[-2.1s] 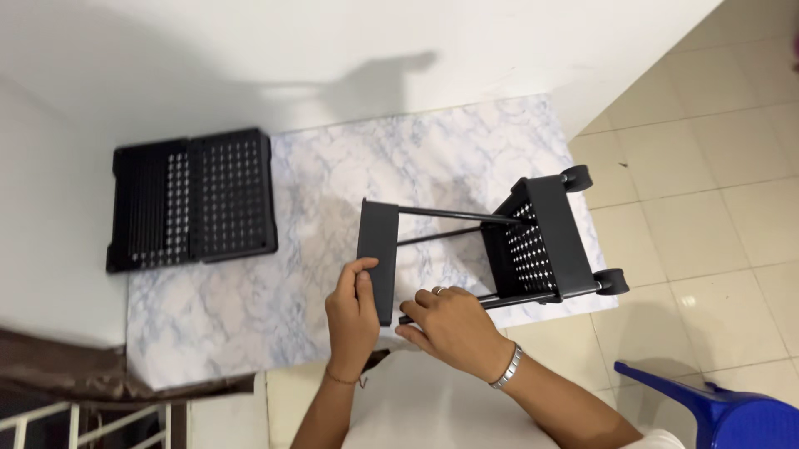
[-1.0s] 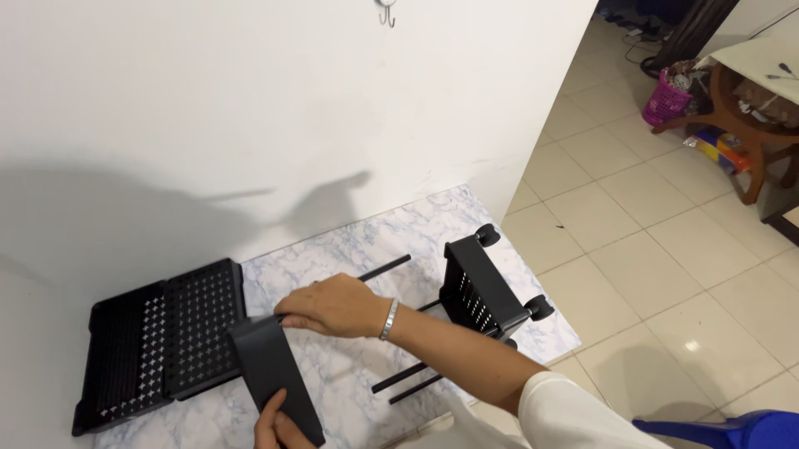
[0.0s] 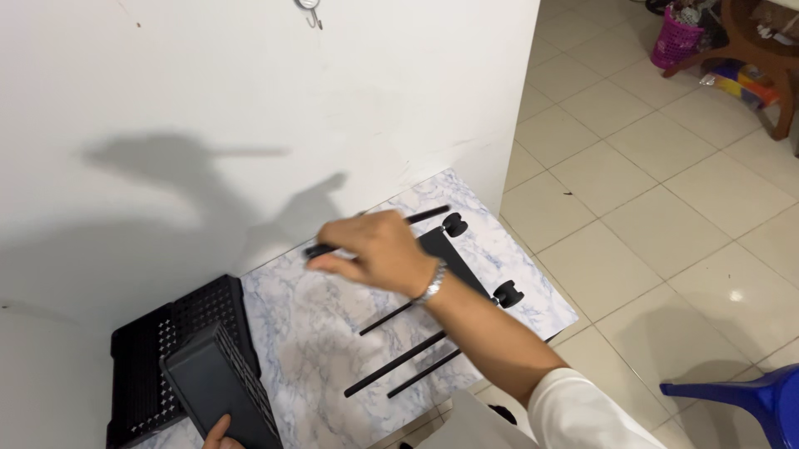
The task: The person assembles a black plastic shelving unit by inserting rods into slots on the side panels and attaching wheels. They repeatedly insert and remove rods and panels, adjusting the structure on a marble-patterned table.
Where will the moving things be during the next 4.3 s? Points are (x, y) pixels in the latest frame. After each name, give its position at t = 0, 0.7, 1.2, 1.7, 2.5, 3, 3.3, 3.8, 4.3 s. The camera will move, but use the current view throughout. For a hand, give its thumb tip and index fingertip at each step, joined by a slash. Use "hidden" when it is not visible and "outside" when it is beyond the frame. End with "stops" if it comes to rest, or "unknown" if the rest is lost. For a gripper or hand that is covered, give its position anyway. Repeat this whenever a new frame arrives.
black perforated plastic basket: (222, 389) (266, 366) (277, 444) outside outside outside outside outside outside
black rod: (378, 232) (544, 232) (479, 296) (463, 293) hidden hidden hidden hidden hidden
left hand: (219, 424)/(228, 410) (270, 415)/(270, 400) outside outside outside outside outside outside outside
right hand: (311, 269)/(327, 252) (542, 239)/(536, 221) (468, 275)/(471, 268) (456, 277)/(459, 265) outside outside outside outside outside/(355, 437)

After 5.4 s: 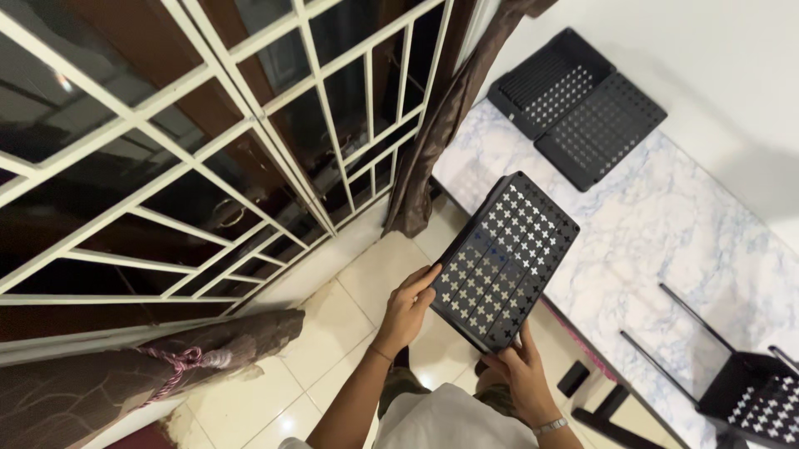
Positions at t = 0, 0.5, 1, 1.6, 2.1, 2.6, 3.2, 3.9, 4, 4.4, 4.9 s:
black perforated plastic basket: (503, 262) (555, 189) (592, 211) (614, 198) (635, 247) (593, 159) (590, 152) (589, 159) (585, 162) stops
black perforated plastic basket: (602, 130) (602, 130) (602, 130) (602, 130) (577, 166) (541, 174) stops
left hand: (431, 288)/(437, 264) (420, 236)/(420, 224) (499, 175)/(500, 172) (552, 151)/(558, 131) (566, 192)/(582, 174) (549, 137)/(540, 142) (551, 145)/(544, 140) (589, 115)/(576, 126) (597, 108)/(582, 122) (602, 105)/(591, 118) (614, 98)/(598, 100)
right hand: (503, 346)/(518, 313) (556, 276)/(572, 245) (592, 277)/(607, 261) (585, 252)/(610, 246) (587, 284)/(619, 287) (588, 210)/(608, 203) (585, 202)/(604, 191) (606, 178)/(618, 189) (614, 170)/(623, 183) (646, 154)/(627, 170) (649, 152)/(632, 167)

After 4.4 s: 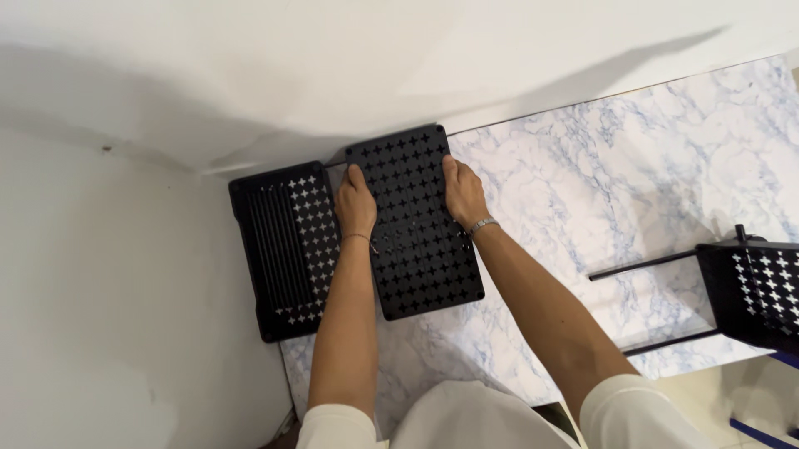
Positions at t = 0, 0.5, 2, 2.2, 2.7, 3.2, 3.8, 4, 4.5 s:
black perforated plastic basket: (413, 222) (410, 222) (406, 220) (403, 219) (394, 224) (411, 213) stops
left hand: (353, 167)/(358, 167) (354, 160)/(340, 159) (440, 179)/(423, 142) (438, 178)/(422, 143) (419, 180)/(406, 147) (385, 311)/(403, 295) (375, 360)/(388, 339) (376, 417)/(383, 387) (528, 433)/(533, 402)
right hand: (448, 158)/(447, 166) (448, 155)/(448, 161) (477, 264)/(478, 240) (477, 267)/(472, 243) (545, 381)/(550, 367) (573, 446)/(590, 427) outside/(630, 439) outside outside

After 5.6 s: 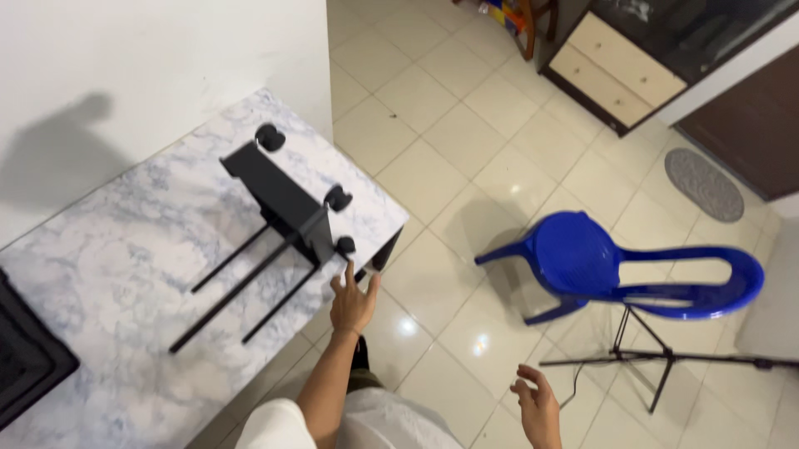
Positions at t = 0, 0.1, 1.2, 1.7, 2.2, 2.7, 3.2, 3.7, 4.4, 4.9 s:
black rod: hidden hidden (377, 190) (457, 219) (514, 255) outside (507, 371) (419, 359) outside (239, 385)
left hand: (376, 278)/(349, 265) (375, 270)/(348, 259) (405, 240)/(400, 228) (430, 240)/(429, 240) (492, 299)/(493, 302) outside outside/(466, 447) outside/(374, 447) outside outside
right hand: (520, 382)/(522, 369) (522, 364)/(523, 351) (454, 200)/(444, 194) (475, 196)/(471, 195) (520, 224)/(512, 225) outside (507, 377)/(499, 380) (423, 371)/(421, 369) (331, 413)/(316, 424) (241, 366)/(229, 373)

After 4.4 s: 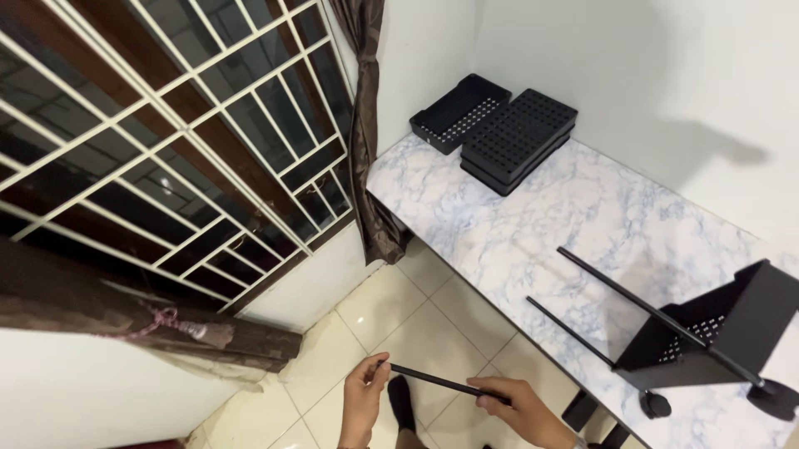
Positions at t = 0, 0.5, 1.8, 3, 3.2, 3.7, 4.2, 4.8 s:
black rod: (443, 382) (506, 316) (457, 124) (470, 123) (471, 123) hidden hidden hidden
left hand: (388, 364)/(390, 357) (429, 321)/(434, 318) (328, 217)/(338, 223) (381, 152)/(388, 161) (380, 156)/(387, 164) (339, 168)/(348, 176) (314, 198)/(321, 205) (333, 191)/(346, 194)
right hand: (481, 400)/(470, 383) (527, 320)/(519, 310) (448, 131)/(463, 128) (458, 126)/(471, 123) (458, 128)/(472, 124) (448, 118)/(461, 116) (427, 217)/(436, 219) (456, 269)/(467, 270)

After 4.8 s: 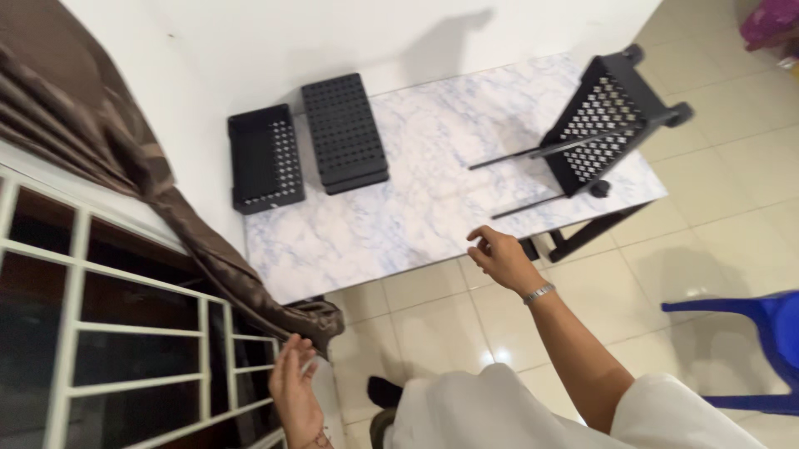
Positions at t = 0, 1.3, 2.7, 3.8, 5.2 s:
black shelf base with wheels: (602, 122) (602, 122) (570, 93) (488, 124) (469, 84)
black rod: (587, 140) (587, 140) (593, 132) (542, 58) (516, 53)
left hand: (291, 352)/(297, 337) (576, 198)/(571, 190) (553, 264)/(539, 260) (515, 109)/(477, 98) (498, 75)/(463, 63)
right hand: (469, 250)/(471, 242) (711, 279)/(706, 269) (583, 130)/(583, 133) (532, 66)/(515, 86) (545, 49)/(552, 40)

